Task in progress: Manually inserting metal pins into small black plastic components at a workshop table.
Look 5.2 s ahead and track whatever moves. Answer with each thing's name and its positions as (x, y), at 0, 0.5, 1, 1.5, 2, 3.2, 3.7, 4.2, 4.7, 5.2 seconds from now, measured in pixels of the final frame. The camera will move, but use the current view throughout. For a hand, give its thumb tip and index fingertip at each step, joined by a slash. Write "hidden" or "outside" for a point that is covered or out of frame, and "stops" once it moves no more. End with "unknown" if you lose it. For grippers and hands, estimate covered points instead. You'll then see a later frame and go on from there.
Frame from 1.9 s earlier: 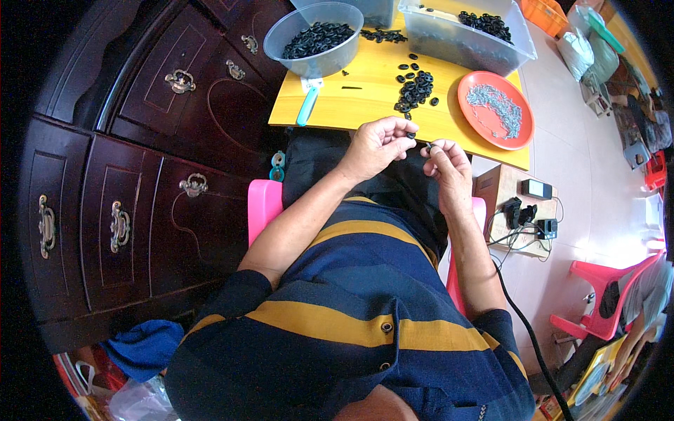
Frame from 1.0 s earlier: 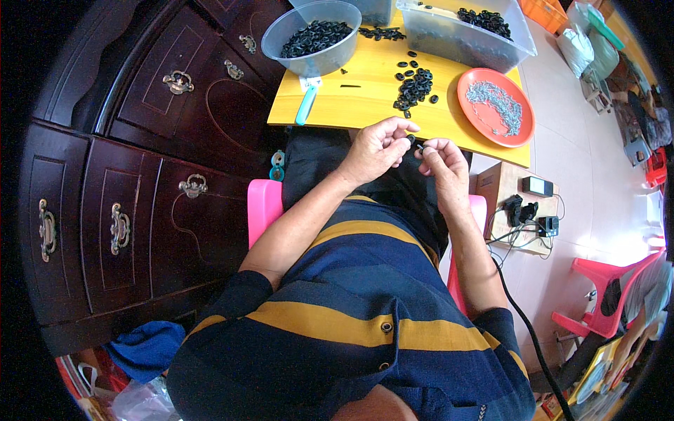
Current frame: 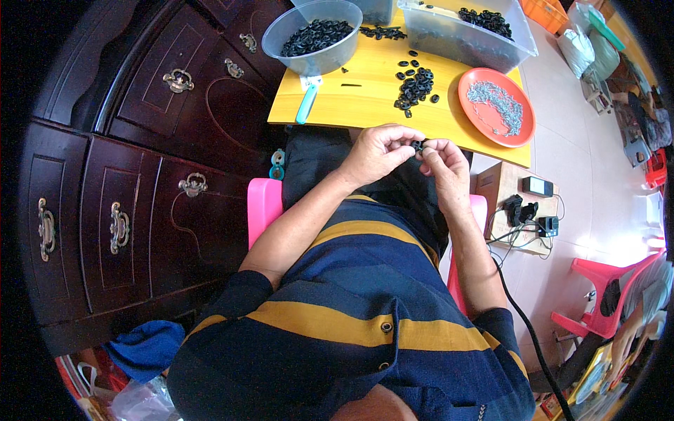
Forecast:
left hand: (411, 152)/(420, 140) (412, 158)/(424, 145) (420, 156)/(422, 139) (419, 155)/(422, 144) (419, 156)/(422, 141) (395, 111)/(397, 103) (391, 110)/(388, 108) (390, 111)/(394, 107) (430, 138)/(433, 130) (479, 115)/(478, 114)
right hand: (427, 150)/(425, 147) (422, 151)/(417, 152) (431, 146)/(424, 146) (429, 147)/(423, 151) (428, 146)/(423, 150) (416, 158)/(413, 156) (413, 155)/(410, 153) (413, 154)/(410, 152) (435, 142)/(430, 142) (413, 149)/(411, 153)

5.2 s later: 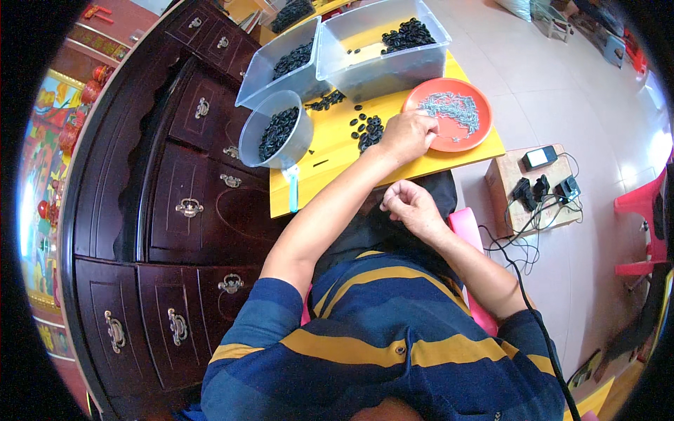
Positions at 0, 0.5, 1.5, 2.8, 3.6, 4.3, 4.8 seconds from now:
small black plastic component: hidden hidden hidden (389, 192) (392, 195) (393, 190) (405, 177)
left hand: (434, 133)/(433, 132) (441, 132)/(439, 131) (393, 154)/(395, 154) (383, 196)/(380, 192) (383, 198)/(383, 193) (383, 192)/(386, 178) (397, 149)/(390, 143)
right hand: (387, 197)/(387, 200) (387, 199)/(387, 201) (393, 193)/(392, 194) (393, 199)/(390, 195) (394, 200)/(393, 197) (397, 192)/(396, 188) (408, 178)/(407, 173)

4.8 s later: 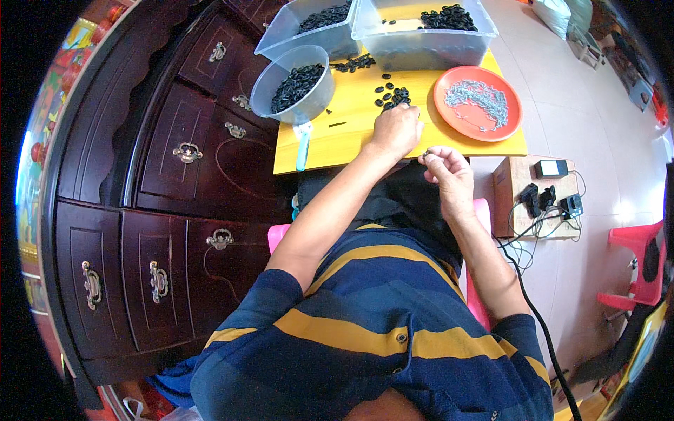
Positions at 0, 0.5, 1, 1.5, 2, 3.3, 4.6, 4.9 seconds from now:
small black plastic component: (427, 155) (430, 151) (435, 149) (419, 159) (413, 162) stops
small black plastic shell: hidden hidden hidden (400, 154) (405, 161) (406, 164) stops
left hand: (420, 125)/(413, 117) (420, 131)/(415, 126) (412, 148)/(411, 141) (402, 161)/(403, 148) (407, 168)/(411, 156) (407, 173)/(412, 159) (411, 169)/(410, 157) (411, 169)/(412, 158)
right hand: (429, 156)/(429, 151) (432, 154)/(432, 148) (440, 150)/(439, 147) (423, 160)/(422, 154) (419, 164)/(417, 159) (416, 168)/(414, 162) (422, 161)/(414, 162) (422, 161)/(417, 164)

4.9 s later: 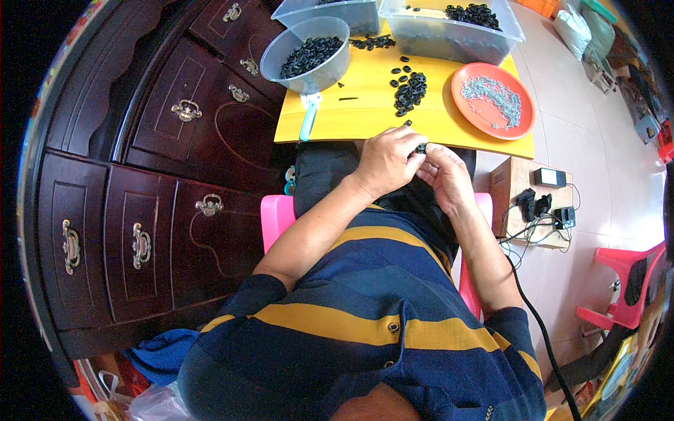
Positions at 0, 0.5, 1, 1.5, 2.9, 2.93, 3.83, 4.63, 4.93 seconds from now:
left hand: (421, 153)/(423, 142) (420, 154)/(422, 145) (419, 152)/(423, 141) (410, 156)/(414, 152) (407, 126)/(407, 122) (407, 129)/(406, 124) (423, 151)/(425, 148) (467, 107)/(465, 105) (465, 105)/(463, 104)
right hand: (432, 147)/(426, 149) (429, 148)/(424, 150) (428, 147)/(423, 150) (421, 152)/(417, 157) (414, 156)/(411, 160) (414, 156)/(411, 160) (433, 143)/(426, 148) (427, 143)/(422, 144) (425, 143)/(421, 145)

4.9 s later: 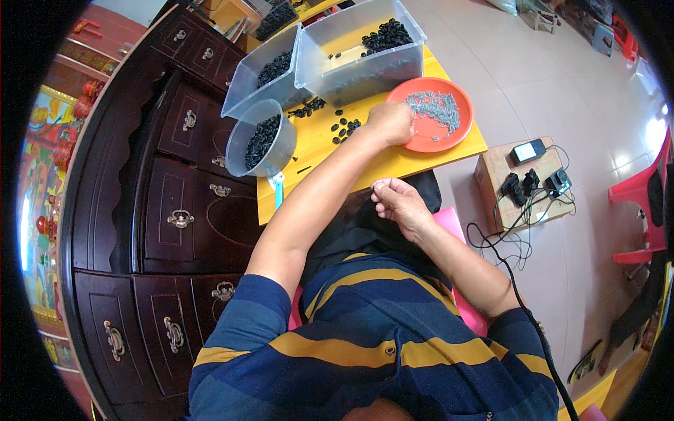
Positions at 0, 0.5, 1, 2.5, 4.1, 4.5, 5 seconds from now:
left hand: (407, 131)/(405, 130) (409, 128)/(408, 127) (412, 129)/(410, 127) (359, 192)/(362, 186) (363, 195)/(363, 185) (364, 195)/(363, 187) (364, 193)/(358, 181)

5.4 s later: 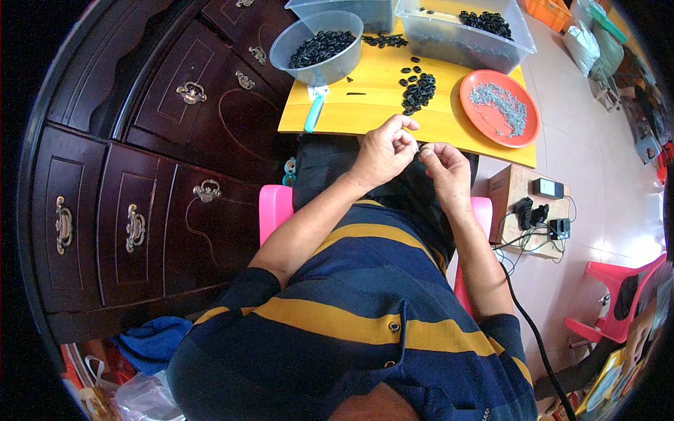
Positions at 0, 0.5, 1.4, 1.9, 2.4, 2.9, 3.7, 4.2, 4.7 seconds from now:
small black plastic component: (423, 149) (423, 151) (430, 144) (432, 144) (435, 143) (437, 142) (432, 145) (427, 146) (424, 146)
small black plastic shell: hidden hidden (407, 113) (414, 119) (423, 121) (418, 126) (410, 134) stops
left hand: (414, 145)/(413, 130) (415, 146)/(415, 134) (396, 128)/(399, 115) (408, 124)/(407, 114) (422, 125)/(422, 115) (417, 133)/(419, 126) (412, 142)/(416, 129) (404, 130)/(410, 130) (405, 139)/(410, 130)
right hand: (424, 152)/(423, 152) (425, 154)/(424, 154) (435, 144)/(432, 145) (436, 144)/(433, 143) (439, 143)/(436, 143) (441, 141)/(438, 143) (436, 145)/(434, 146) (434, 147)/(431, 146) (430, 148)/(427, 149)

